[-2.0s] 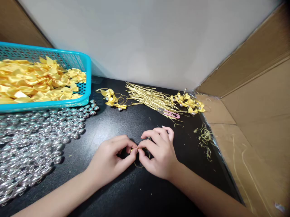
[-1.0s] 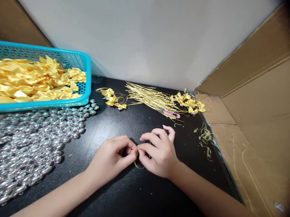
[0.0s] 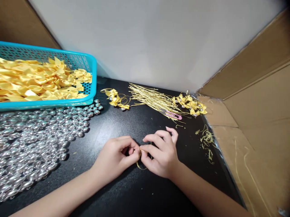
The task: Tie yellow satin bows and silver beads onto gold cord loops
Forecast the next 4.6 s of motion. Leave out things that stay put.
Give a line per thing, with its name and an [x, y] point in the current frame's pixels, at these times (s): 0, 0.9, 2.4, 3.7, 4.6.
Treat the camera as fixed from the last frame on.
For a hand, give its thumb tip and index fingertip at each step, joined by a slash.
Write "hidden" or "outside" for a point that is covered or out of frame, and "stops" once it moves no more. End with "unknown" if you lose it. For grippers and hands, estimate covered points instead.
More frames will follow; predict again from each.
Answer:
yellow satin bow with gold cord loop: [141, 155] [141, 154] [142, 151] [142, 151] [142, 148]

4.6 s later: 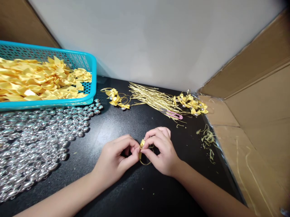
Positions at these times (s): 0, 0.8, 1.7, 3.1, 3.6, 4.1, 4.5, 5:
left hand: [138, 148]/[138, 155] [140, 148]/[142, 146] [136, 144]/[140, 144] [141, 148]/[142, 151] [139, 148]/[139, 154] [141, 147]/[141, 152] [142, 146]/[144, 151] [141, 146]/[141, 152]
right hand: [143, 147]/[145, 150] [145, 142]/[145, 147] [148, 141]/[146, 145] [144, 143]/[144, 147] [148, 143]/[148, 145] [146, 145]/[144, 147] [146, 145]/[146, 150] [147, 145]/[148, 150]

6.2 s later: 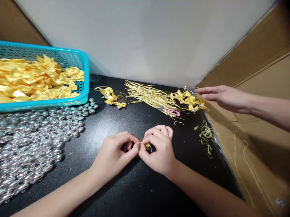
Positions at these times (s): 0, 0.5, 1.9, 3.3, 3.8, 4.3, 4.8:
yellow satin bow with gold cord loop: [144, 145] [143, 146] [143, 146] [142, 151] stops

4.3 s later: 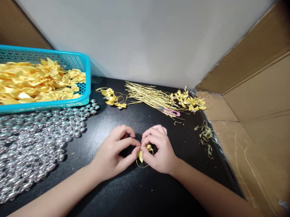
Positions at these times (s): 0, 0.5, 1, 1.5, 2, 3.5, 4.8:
yellow satin bow with gold cord loop: [142, 153] [142, 153] [141, 152] [141, 153] [140, 152] [140, 142] [141, 145]
left hand: [136, 146]/[140, 148] [136, 144]/[137, 152] [131, 142]/[132, 148] [137, 144]/[140, 146] [138, 141]/[139, 147] [141, 142]/[140, 137] [139, 143]/[140, 144]
right hand: [143, 148]/[145, 152] [143, 147]/[145, 152] [144, 146]/[145, 152] [143, 147]/[144, 152] [142, 144]/[144, 150] [146, 138]/[142, 141] [166, 127]/[172, 137]

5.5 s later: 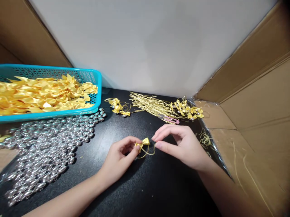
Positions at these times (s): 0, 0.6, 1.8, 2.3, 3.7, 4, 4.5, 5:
left hand: [141, 146]/[142, 148] [143, 151]/[145, 150] [144, 150]/[144, 153] [136, 142]/[137, 144] [137, 144]/[139, 148] [137, 144]/[140, 149] [141, 146]/[143, 144] [141, 144]/[142, 145]
right hand: [155, 145]/[155, 145] [145, 147]/[144, 149] [142, 150]/[145, 152] [147, 150]/[147, 156] [143, 148]/[143, 150] [145, 146]/[145, 149] [144, 145]/[143, 150] [144, 146]/[142, 150]

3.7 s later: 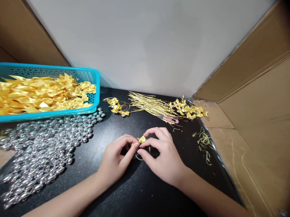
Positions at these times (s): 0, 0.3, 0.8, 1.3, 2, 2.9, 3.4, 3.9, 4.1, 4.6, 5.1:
yellow satin bow with gold cord loop: [141, 142] [142, 143] [142, 142] [142, 142] [141, 142] [144, 148] [146, 156] [143, 145] [143, 147] [146, 151] [142, 145]
left hand: [137, 144]/[139, 148] [136, 144]/[139, 149] [140, 146]/[143, 144] [140, 144]/[142, 144] [140, 144]/[140, 146] [143, 147]/[143, 152] [145, 154]/[143, 163] [141, 144]/[141, 150] [142, 147]/[142, 153] [143, 152]/[143, 159] [142, 145]/[141, 149]
right hand: [142, 148]/[142, 150] [144, 146]/[144, 149] [143, 145]/[142, 150] [143, 146]/[141, 150] [142, 148]/[140, 151] [147, 143]/[147, 148] [146, 145]/[146, 151] [147, 142]/[148, 148] [146, 147]/[146, 153] [149, 142]/[148, 148] [147, 149]/[148, 156]

